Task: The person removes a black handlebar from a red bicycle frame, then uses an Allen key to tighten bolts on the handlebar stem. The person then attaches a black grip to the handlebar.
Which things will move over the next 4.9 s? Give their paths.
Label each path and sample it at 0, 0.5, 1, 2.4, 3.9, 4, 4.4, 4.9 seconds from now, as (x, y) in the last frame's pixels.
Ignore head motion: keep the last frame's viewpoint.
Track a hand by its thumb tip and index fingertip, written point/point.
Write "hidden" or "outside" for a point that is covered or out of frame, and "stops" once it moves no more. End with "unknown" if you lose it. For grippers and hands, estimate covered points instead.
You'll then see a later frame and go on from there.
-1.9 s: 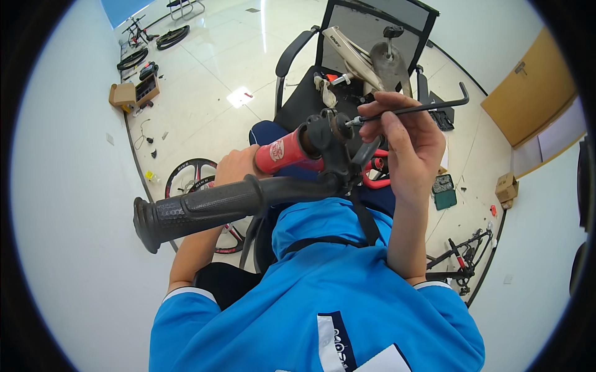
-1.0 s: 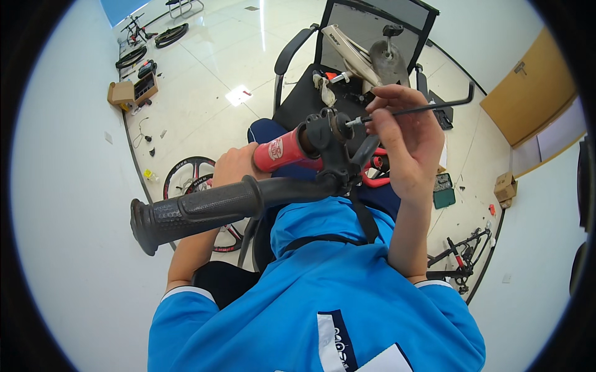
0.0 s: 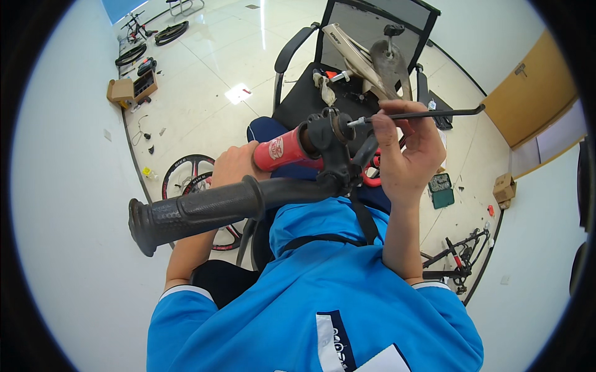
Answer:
black Allen key: (428, 113) (428, 108) (422, 107) (426, 112) (425, 116) (425, 116) (425, 117) (447, 109)
right hand: (374, 115)/(385, 101) (373, 116)/(378, 91) (377, 113)/(370, 89) (382, 122)/(389, 104) (372, 121)/(372, 106) (367, 122)/(368, 108) (367, 127)/(367, 107) (407, 107)/(392, 87)

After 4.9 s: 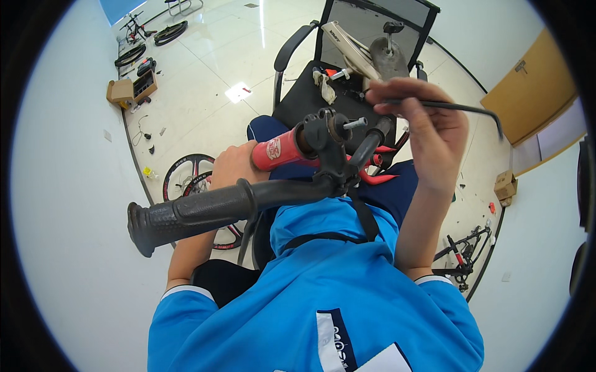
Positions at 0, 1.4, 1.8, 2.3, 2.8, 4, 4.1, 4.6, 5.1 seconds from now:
black handlebar with stem: (332, 179) (332, 179) (332, 179) (332, 179) (332, 179) (305, 142) (305, 148) (391, 169) (349, 151)
red bicycle frame: (312, 161) (312, 161) (312, 161) (312, 161) (312, 161) (331, 138) (332, 147) (296, 132) (292, 140)
black Allen key: (447, 106) (380, 158) (371, 142) (389, 152) (388, 153) (376, 129) (367, 130) hidden hidden
left hand: (261, 171)/(257, 157) (261, 171)/(257, 157) (260, 172)/(257, 158) (260, 171)/(256, 157) (260, 172)/(255, 159) (254, 172)/(247, 167) (259, 172)/(253, 164) (268, 160)/(262, 143) (272, 160)/(257, 160)
right hand: (406, 104)/(391, 84) (349, 121)/(366, 130) (347, 120)/(370, 126) (354, 116)/(353, 107) (350, 112)/(347, 111) (371, 127)/(376, 118) (374, 134)/(377, 121) (313, 160)/(314, 102) (315, 155)/(315, 109)

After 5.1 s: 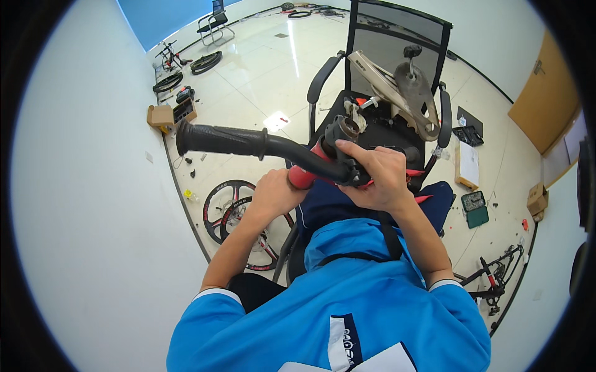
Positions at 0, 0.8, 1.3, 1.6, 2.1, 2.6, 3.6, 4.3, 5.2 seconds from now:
black handlebar with stem: (354, 174) (367, 181) (356, 174) (351, 167) (354, 166) (343, 158) (309, 144) (321, 145) (340, 174)
red bicycle frame: (321, 167) (335, 173) (329, 175) (326, 175) (333, 179) (341, 179) (350, 182) (346, 177) (368, 193)
red bicycle fork: hidden hidden hidden hidden (289, 198) (291, 195) hidden (293, 190) (294, 184)
left hand: (307, 186)/(294, 186) (300, 190)/(291, 185) (301, 184)/(295, 174) (300, 181)/(292, 175) (308, 183)/(302, 171) (304, 181)/(292, 178) (300, 175)/(289, 177) (303, 175)/(291, 175) (303, 183)/(301, 174)
right hand: (344, 180)/(340, 141) (357, 180)/(344, 149) (348, 180)/(332, 152) (339, 178)/(323, 146) (350, 176)/(330, 153) (334, 173)/(323, 144) (303, 164)/(307, 136) (316, 163)/(310, 133) (342, 185)/(323, 160)

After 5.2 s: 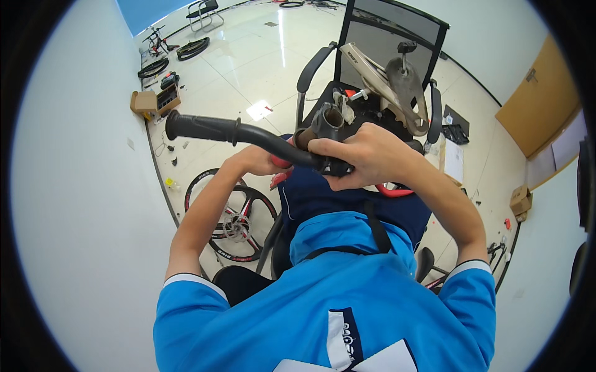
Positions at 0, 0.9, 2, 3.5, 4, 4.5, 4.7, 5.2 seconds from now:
black handlebar with stem: (335, 165) (382, 122) (374, 113) stops
red bicycle frame: (359, 184) (336, 181) (412, 127) (456, 126) (442, 93) (411, 85) (402, 87) (338, 70)
red bicycle fork: (277, 175) (269, 192) (288, 128) (320, 116) (352, 74) stops
left hand: (287, 174)/(285, 164) (276, 196)/(273, 180) (299, 140)/(278, 134) (322, 113)/(312, 123) (392, 129)/(394, 117) (419, 113)/(412, 105) (412, 109)/(405, 102) (328, 40)/(332, 50)
right hand: (332, 176)/(313, 150) (377, 136)/(380, 120) (394, 127)/(396, 114) (460, 125)/(462, 114) (430, 89)/(434, 80) (400, 69)/(403, 64) (401, 79)/(402, 69) (433, 152)/(431, 154)

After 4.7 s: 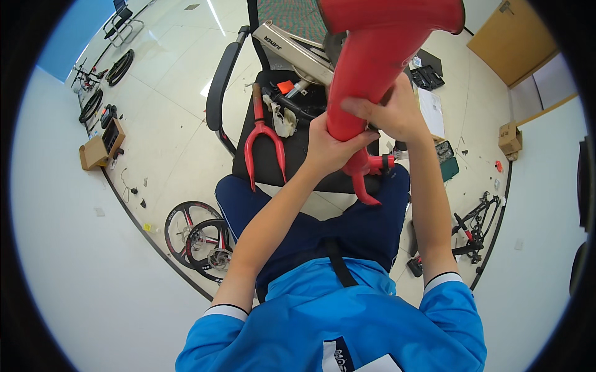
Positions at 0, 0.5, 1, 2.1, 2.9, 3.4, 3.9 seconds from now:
black handlebar with stem: (303, 112) (303, 112) (337, 128) (459, 131) (438, 144) (433, 149) (387, 152)
red bicycle frame: (354, 102) (244, 114) (208, 175) (288, 125) (283, 103) (300, 102) (305, 109)
left hand: (374, 135)/(362, 118) (208, 79)/(224, 83) (194, 159)/(209, 157) (279, 96)/(278, 99) (263, 75)/(263, 82) (290, 85)/(297, 91) (291, 118)/(293, 117)
right hand: (348, 105)/(349, 75) (409, 156)/(407, 157) (341, 144)/(352, 131) (446, 147)/(453, 141) (431, 168)/(440, 162) (424, 174)/(433, 169) (385, 180)/(396, 173)

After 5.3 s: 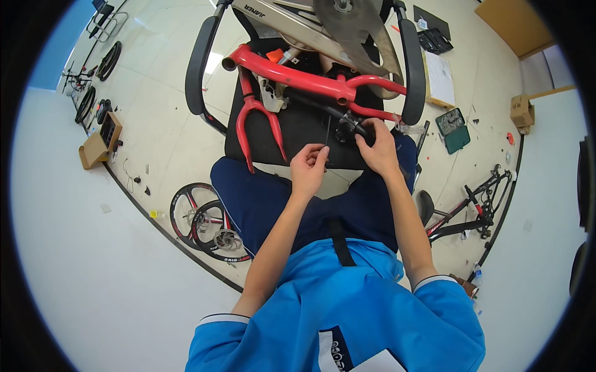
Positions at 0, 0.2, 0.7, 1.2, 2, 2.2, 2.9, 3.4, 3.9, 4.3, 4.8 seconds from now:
black handlebar with stem: (352, 124) (356, 120) (360, 122) (352, 128) (337, 172) (337, 175) (337, 178) (338, 189) (330, 160) (319, 174) (329, 198)
black Allen key: (328, 133) (349, 141) hidden hidden (354, 160) (354, 165) (358, 173) (359, 191) (351, 153) (343, 178) (357, 183)
left hand: (326, 148)/(326, 148) (346, 151)/(344, 151) (361, 137)/(348, 126) (352, 141)/(341, 124) (343, 191)/(322, 155) (344, 198)/(323, 157) (347, 204)/(331, 160) (336, 215)/(349, 175) (350, 167)/(330, 145) (338, 193)/(335, 164) (340, 225)/(346, 195)
right hand: (358, 137)/(366, 127) (364, 141)/(368, 127) (381, 160)/(384, 151) (393, 157)/(392, 157) (363, 158)/(354, 153) (365, 164)/(356, 159) (365, 176)/(357, 167) (365, 192)/(358, 185) (353, 159)/(351, 154) (344, 185)/(342, 175) (364, 164)/(361, 159)

